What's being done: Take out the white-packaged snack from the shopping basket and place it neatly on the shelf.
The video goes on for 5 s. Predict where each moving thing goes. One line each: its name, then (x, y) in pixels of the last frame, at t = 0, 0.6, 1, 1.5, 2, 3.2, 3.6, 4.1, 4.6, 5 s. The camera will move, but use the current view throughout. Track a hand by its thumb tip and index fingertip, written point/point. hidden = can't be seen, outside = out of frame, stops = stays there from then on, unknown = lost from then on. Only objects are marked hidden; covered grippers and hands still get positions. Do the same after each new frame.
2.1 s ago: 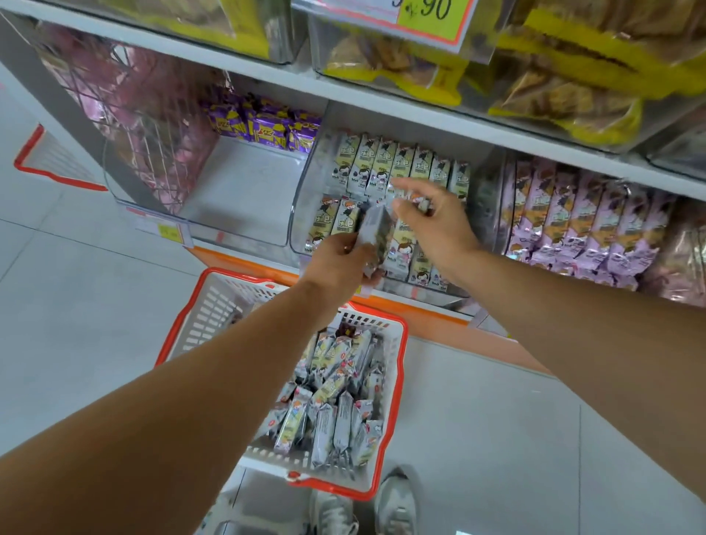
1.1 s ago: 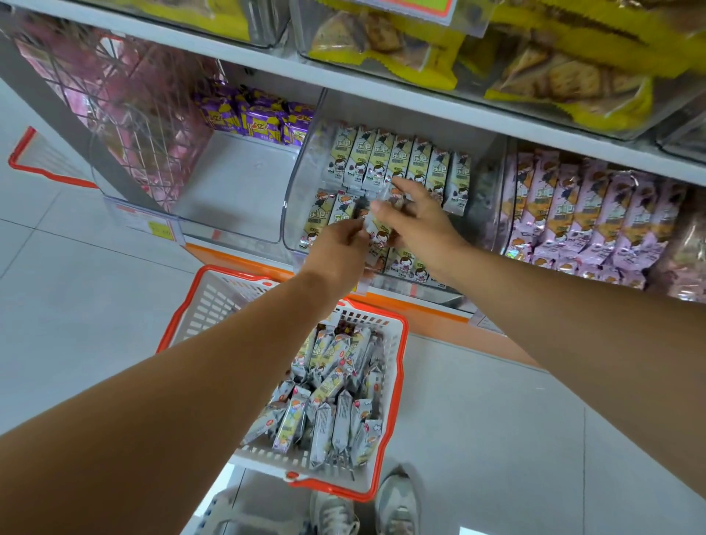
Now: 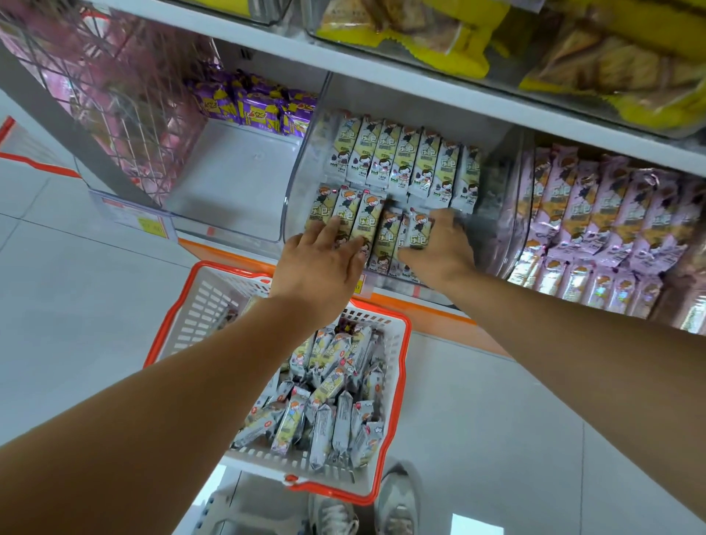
white snack packet: hidden hidden hidden hidden hidden hidden hidden (309, 330) (312, 323) (294, 320)
white snack packet: hidden hidden hidden hidden hidden (321, 366) (328, 356) (333, 352) (344, 339) (339, 326)
left hand: (359, 249)/(361, 228) (358, 259)/(355, 235) (335, 292)/(342, 236) (329, 292)/(342, 234) (290, 320)/(308, 293) (249, 392)/(256, 375) (264, 373)/(276, 348) (310, 341)/(296, 326) (318, 335)/(300, 325) (298, 334)/(278, 324)
right hand: (399, 249)/(430, 215) (381, 250)/(390, 219) (376, 286)/(380, 275) (386, 272)/(388, 286) (367, 278)/(360, 265) (336, 388)/(341, 365) (327, 365)/(345, 341) (319, 362)/(345, 329) (327, 353)/(360, 318) (327, 337)/(346, 303)

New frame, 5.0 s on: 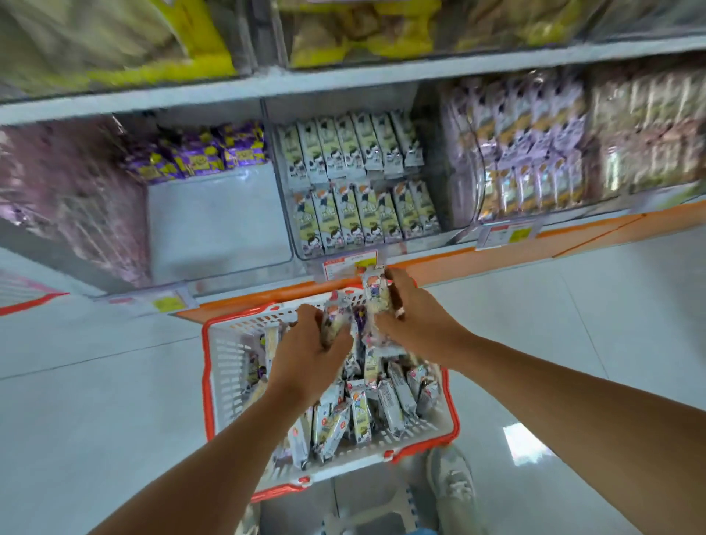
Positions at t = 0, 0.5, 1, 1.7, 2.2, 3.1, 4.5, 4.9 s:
white snack packet: (336, 318) (354, 187) (352, 187) (390, 209) (382, 207) stops
white snack packet: (378, 300) (408, 169) (390, 204) (411, 199) (407, 203) (398, 206) stops
left hand: (348, 325)/(327, 327) (368, 197)/(341, 200) (373, 191)/(341, 204) (384, 222)/(389, 196) (387, 223)/(390, 213) (271, 340)/(284, 330) (335, 331)/(330, 327) (321, 330)/(327, 324)
right hand: (374, 314)/(373, 281) (408, 183)/(417, 157) (401, 191)/(400, 193) (405, 180)/(424, 151) (411, 207)/(400, 199) (338, 316)/(338, 319) (340, 323)/(339, 308) (340, 315)/(337, 305)

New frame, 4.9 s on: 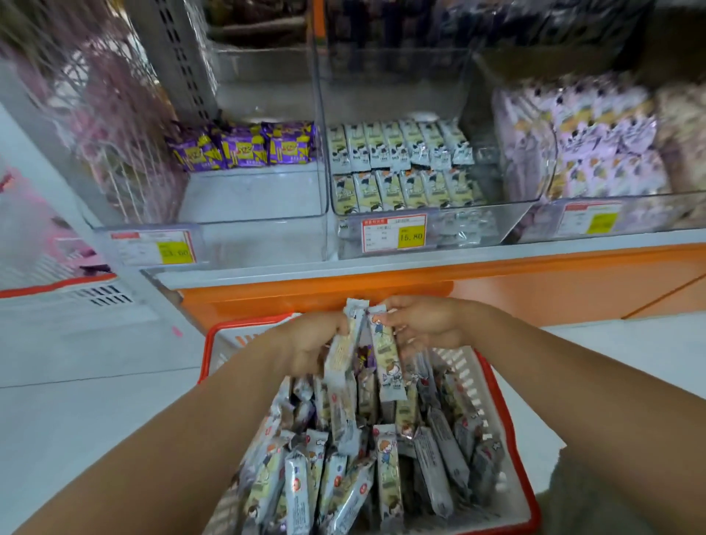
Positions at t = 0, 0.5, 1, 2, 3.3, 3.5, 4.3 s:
white snack packet: (345, 340) (368, 249) (392, 148) (396, 187) (481, 180) (475, 195) (477, 182)
white snack packet: (386, 351) (440, 245) (450, 136) (422, 176) hidden hidden (395, 180)
left hand: (347, 335)/(354, 334) (415, 244)/(399, 247) (404, 142)/(386, 134) (408, 193)/(396, 177) (492, 162)/(468, 135) (488, 170)/(473, 161) (341, 164)/(322, 153)
right hand: (372, 321)/(368, 316) (434, 196)/(432, 205) (465, 97)/(472, 81) (426, 185)/(431, 157) (532, 148)/(530, 106) (531, 149)/(531, 105) (385, 169)/(416, 157)

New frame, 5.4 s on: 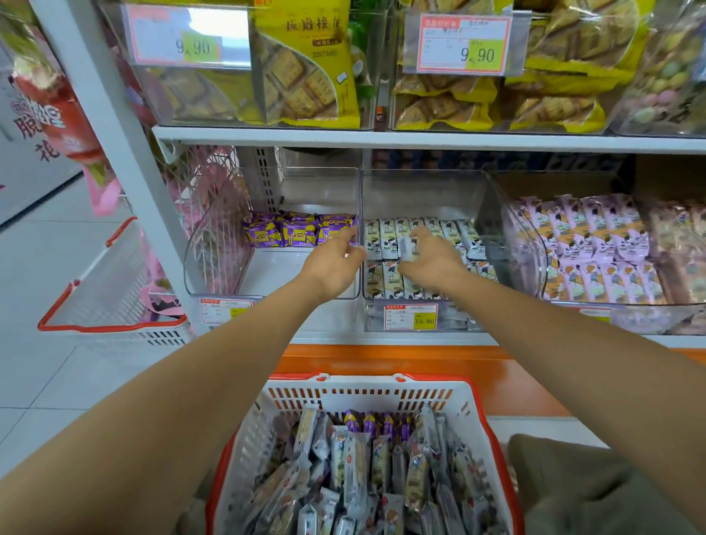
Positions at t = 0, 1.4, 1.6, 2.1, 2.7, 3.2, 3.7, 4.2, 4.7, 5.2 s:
white snack packet: (407, 246) (371, 226) stops
white snack packet: hidden (356, 476) (358, 460) (355, 439) (368, 386) (417, 267) (421, 278) (393, 273) (401, 219) (389, 226)
white snack packet: hidden hidden hidden (392, 447) (415, 328) (441, 250) (427, 279) (408, 270) (406, 247) (404, 226)
left hand: (362, 245)/(354, 223) (345, 409)/(349, 409) (358, 451)/(345, 450) (363, 449)/(348, 447) (385, 357)/(394, 360) (423, 244)/(418, 257) (416, 252)/(408, 275) (376, 223)/(375, 210) (363, 219)/(358, 212) (368, 224)/(353, 198)
right hand: (398, 263)/(413, 230) (398, 388)/(392, 386) (404, 445)/(420, 421) (393, 462)/(395, 425) (429, 353)/(422, 311) (455, 246)/(467, 215) (435, 266)/(440, 255) (397, 284)/(432, 251) (395, 230)/(413, 213) (385, 238)/(396, 215)

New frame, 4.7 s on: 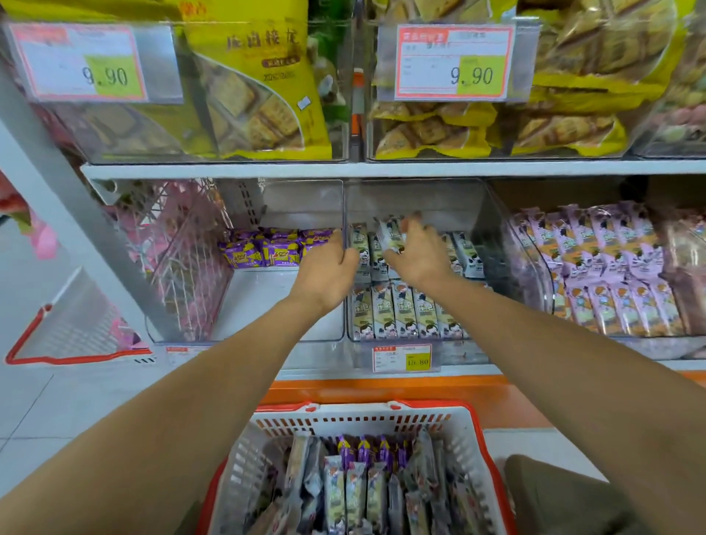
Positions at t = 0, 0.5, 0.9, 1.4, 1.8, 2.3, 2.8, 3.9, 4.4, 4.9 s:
white snack packet: (398, 261) (396, 237) stops
pair of white snack packets: (345, 494) (345, 494) (345, 494) (345, 494) (345, 494) (344, 484) (350, 454) (449, 298) (433, 262) (430, 276)
left hand: (347, 245)/(343, 235) (353, 251)/(335, 221) (346, 274)/(338, 253) (337, 454)/(336, 448) (332, 498)/(317, 472) (337, 499)/(325, 499) (347, 455)/(335, 446) (362, 324)/(353, 297) (395, 275)/(395, 241) (385, 278)/(385, 239)
right hand: (384, 251)/(404, 231) (374, 260)/(385, 232) (394, 261)/(387, 254) (389, 457)/(391, 456) (382, 489)/(385, 463) (351, 483)/(369, 465) (360, 431)/(365, 420) (444, 270)/(479, 262) (420, 271)/(455, 248) (410, 314)/(441, 256)

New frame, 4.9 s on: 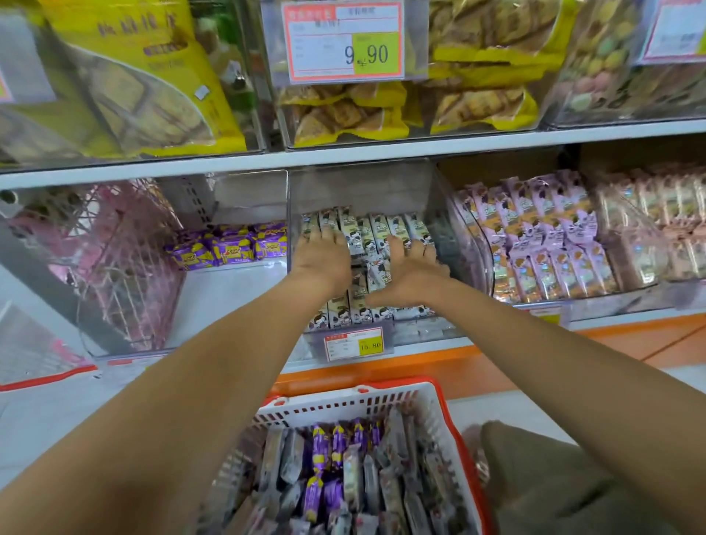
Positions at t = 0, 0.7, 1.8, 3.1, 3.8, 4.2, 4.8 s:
pair of white snack packets: (382, 259) (377, 224) (377, 240) (377, 240) (377, 240) hidden hidden
bunch of white snack packets: hidden hidden hidden (369, 482) (377, 435) (411, 261) (407, 216)
left hand: (337, 266)/(335, 227) (347, 265)/(351, 224) (337, 380)/(345, 367) (369, 466)/(334, 450) (376, 405)/(349, 395) (370, 271)/(368, 273) (379, 251)/(383, 213)
right hand: (364, 299)/(391, 239) (365, 230)/(397, 214) (372, 364)/(372, 373) (374, 466)/(372, 418) (362, 484)/(375, 408) (411, 280)/(427, 237) (411, 211)/(424, 190)

